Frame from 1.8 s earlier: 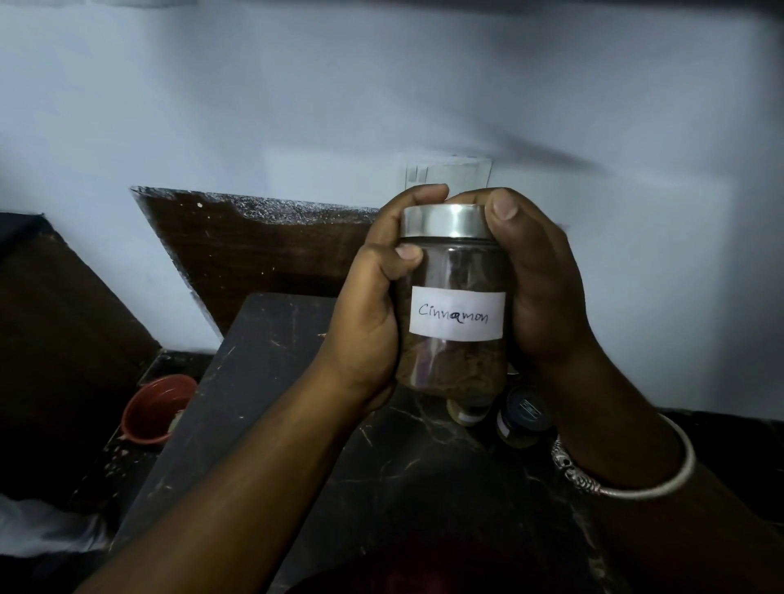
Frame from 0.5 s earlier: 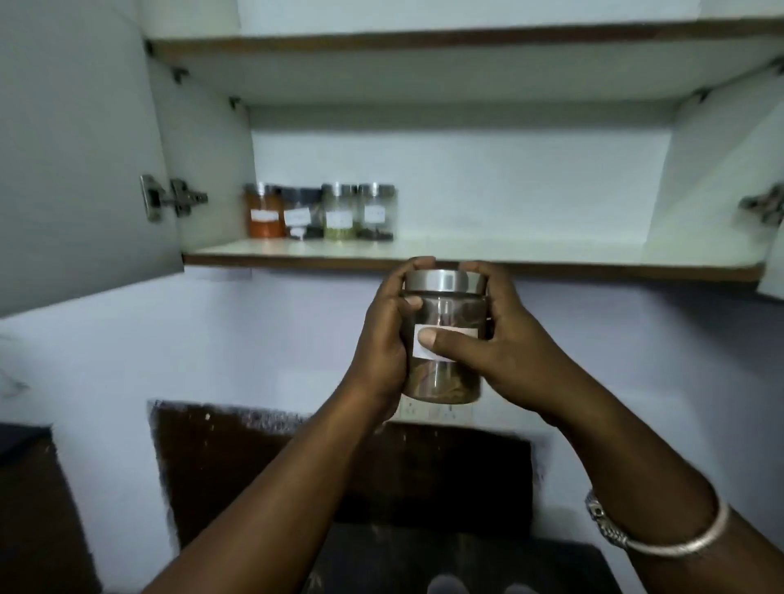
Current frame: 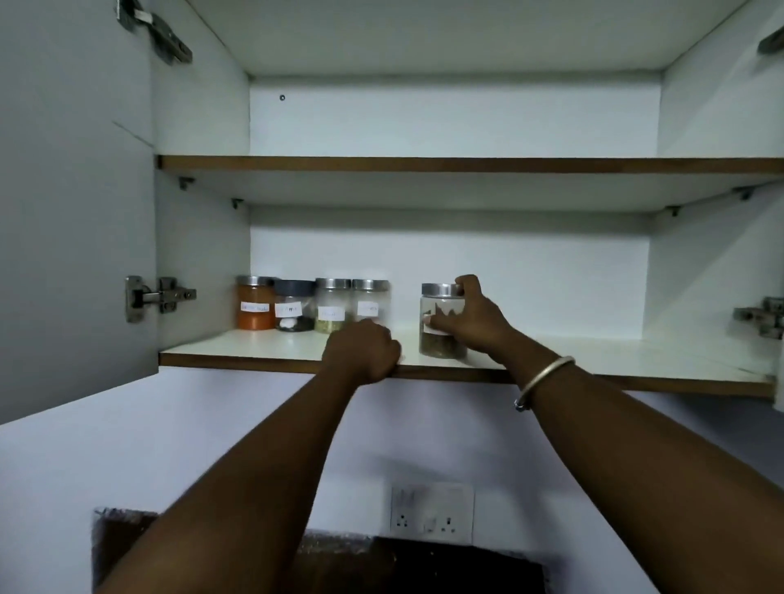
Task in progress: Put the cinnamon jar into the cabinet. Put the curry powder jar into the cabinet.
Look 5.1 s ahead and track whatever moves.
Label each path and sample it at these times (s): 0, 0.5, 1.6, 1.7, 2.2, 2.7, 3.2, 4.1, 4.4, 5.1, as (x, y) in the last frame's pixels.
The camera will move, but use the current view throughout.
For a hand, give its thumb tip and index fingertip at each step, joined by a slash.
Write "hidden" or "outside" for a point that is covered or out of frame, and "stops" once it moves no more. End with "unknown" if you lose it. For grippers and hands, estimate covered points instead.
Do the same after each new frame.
cinnamon jar with silver lid: (442, 321) (410, 310) hidden hidden hidden hidden hidden (405, 313) stops
left hand: (395, 337)/(391, 345) (399, 350)/(398, 345) outside outside outside outside outside outside outside outside/(469, 576)
right hand: (426, 320)/(452, 290) (392, 313)/(414, 293) outside outside outside outside outside outside outside outside

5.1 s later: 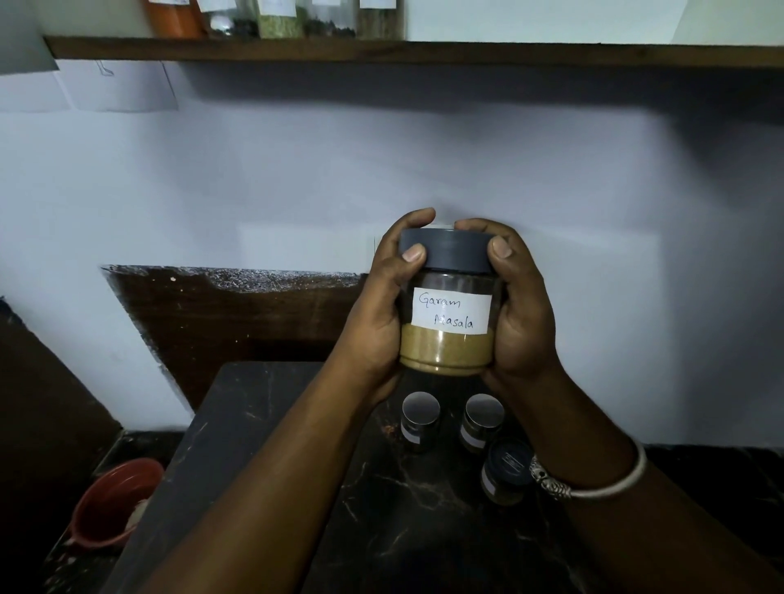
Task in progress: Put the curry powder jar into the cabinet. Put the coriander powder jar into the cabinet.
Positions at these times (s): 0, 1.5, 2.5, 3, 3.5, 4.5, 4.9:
garam masala jar with grey lid: (447, 303) (429, 6) (432, 14) stops
coriander powder jar with grey lid: (506, 473) (506, 473) (506, 473) (506, 473) (490, 492) (495, 304) (496, 298)
left hand: (425, 252)/(436, 219) (409, 36)/(409, 32) (419, 50)/(436, 41) (450, 416)/(467, 392) (424, 460)/(439, 442) (446, 258)/(450, 217) (447, 253)/(457, 218)
right hand: (485, 240)/(460, 233) outside (429, 43)/(448, 64) (459, 389)/(478, 383) (475, 496)/(494, 441) (530, 268)/(496, 231) (540, 255)/(498, 215)

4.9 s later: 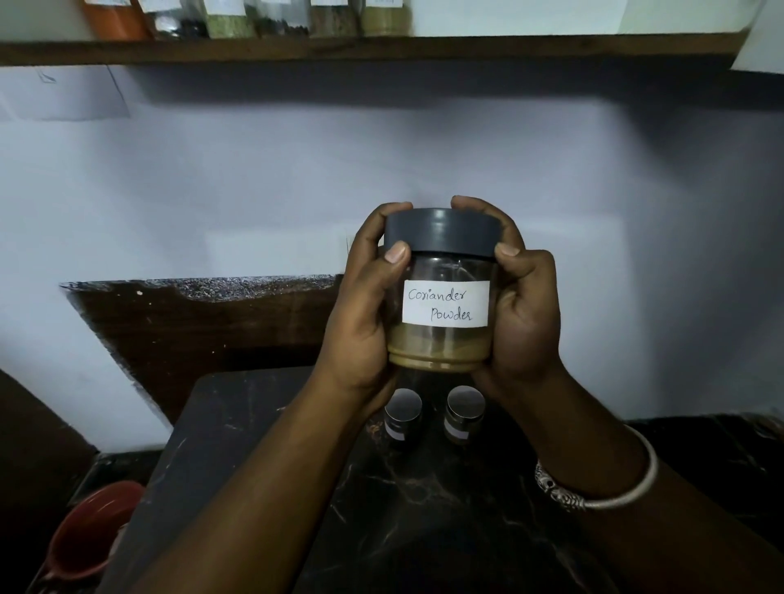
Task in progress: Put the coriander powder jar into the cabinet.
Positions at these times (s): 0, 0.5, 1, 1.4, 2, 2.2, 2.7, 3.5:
coriander powder jar with grey lid: (441, 290) (439, 288) (442, 284) (447, 271) outside outside outside outside
left hand: (403, 248)/(413, 212) (400, 248)/(413, 218) (404, 244)/(416, 215) (405, 238)/(420, 211) outside outside (396, 4)/outside (401, 20)/(396, 37)
right hand: (494, 244)/(454, 207) (492, 241)/(454, 205) (495, 237)/(454, 205) (494, 238)/(455, 203) outside outside outside outside

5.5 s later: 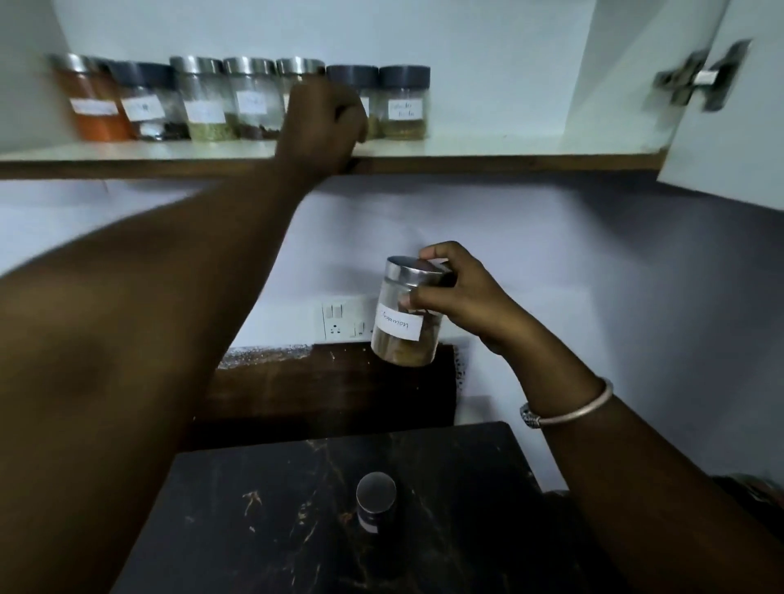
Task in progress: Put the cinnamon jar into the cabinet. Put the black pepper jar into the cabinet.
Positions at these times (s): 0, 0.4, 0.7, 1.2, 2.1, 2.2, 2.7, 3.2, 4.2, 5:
cinnamon jar with silver lid: (409, 311) (416, 251) (387, 274) (389, 331) (389, 317) (391, 312) (432, 173) (459, 93) (446, 106) (443, 120)
left hand: (353, 116)/(364, 133) (376, 209)/(396, 192) (351, 214)/(367, 170) (341, 248)/(363, 196) (337, 250)/(359, 202) (343, 246)/(366, 200) (388, 139)/(411, 97) (397, 139)/(390, 145) (395, 144)/(389, 155) (369, 268)/(392, 252)
right hand: (406, 301)/(418, 261) (442, 221)/(430, 211) (430, 233)/(408, 199) (429, 245)/(435, 184) (446, 244)/(431, 188) (449, 239)/(433, 185) (422, 149)/(441, 108) (451, 80)/(478, 65) (427, 87)/(475, 77) (375, 255)/(364, 251)

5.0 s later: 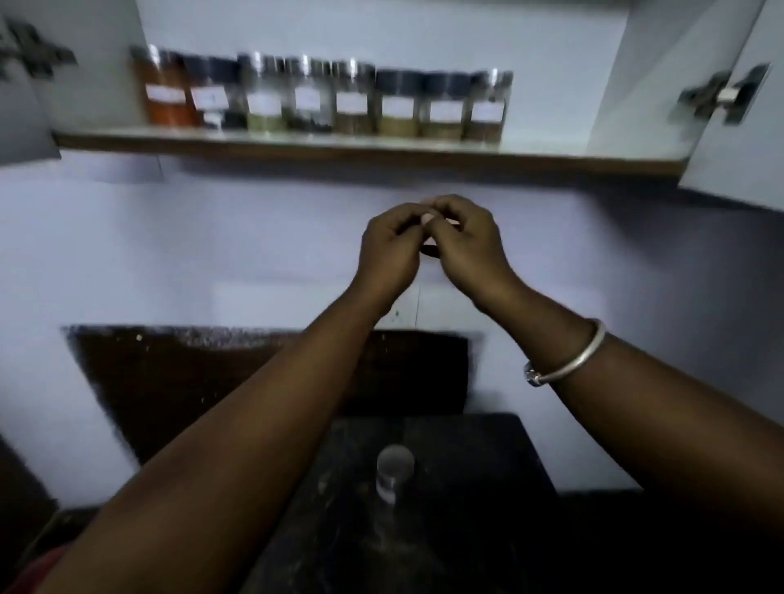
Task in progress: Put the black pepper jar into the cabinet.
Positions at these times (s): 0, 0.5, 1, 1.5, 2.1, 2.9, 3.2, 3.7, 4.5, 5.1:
black pepper jar with silver lid: (394, 474) (394, 474) (387, 503) (421, 451) (449, 435) (447, 423) (451, 416) (491, 322) (549, 81) (528, 97)
left hand: (422, 232)/(444, 219) (360, 462)/(371, 444) (370, 487)/(380, 469) (407, 406)/(406, 373) (431, 352)/(414, 321) (429, 344)/(419, 308) (434, 340)/(422, 307) (467, 262)/(462, 227) (437, 114)/(426, 126) (431, 114)/(414, 132)
right hand: (428, 221)/(417, 217) (381, 468)/(382, 432) (380, 491)/(381, 475) (427, 390)/(415, 372) (465, 351)/(451, 321) (476, 341)/(462, 308) (479, 337)/(465, 305) (454, 312)/(515, 234) (528, 86)/(571, 48) (510, 103)/(574, 43)

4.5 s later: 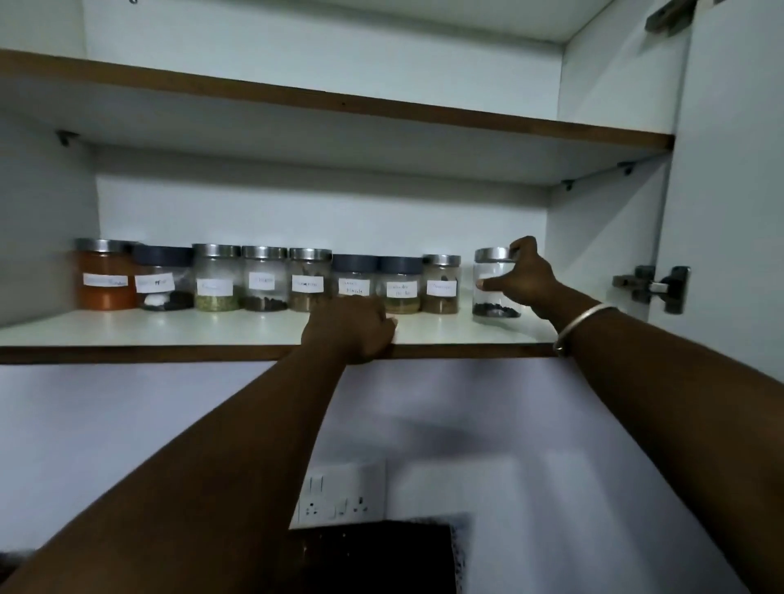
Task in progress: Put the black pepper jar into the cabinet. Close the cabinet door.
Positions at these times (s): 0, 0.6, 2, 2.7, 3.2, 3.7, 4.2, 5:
black pepper jar with silver lid: (496, 283) (480, 289) hidden hidden (487, 288) stops
wooden cabinet door with white inside: outside outside outside hidden outside (91, 47) (93, 56) outside
left hand: (393, 317)/(382, 324) (387, 318)/(370, 335) unknown
right hand: (478, 286)/(510, 256) (463, 294)/(509, 247) unknown

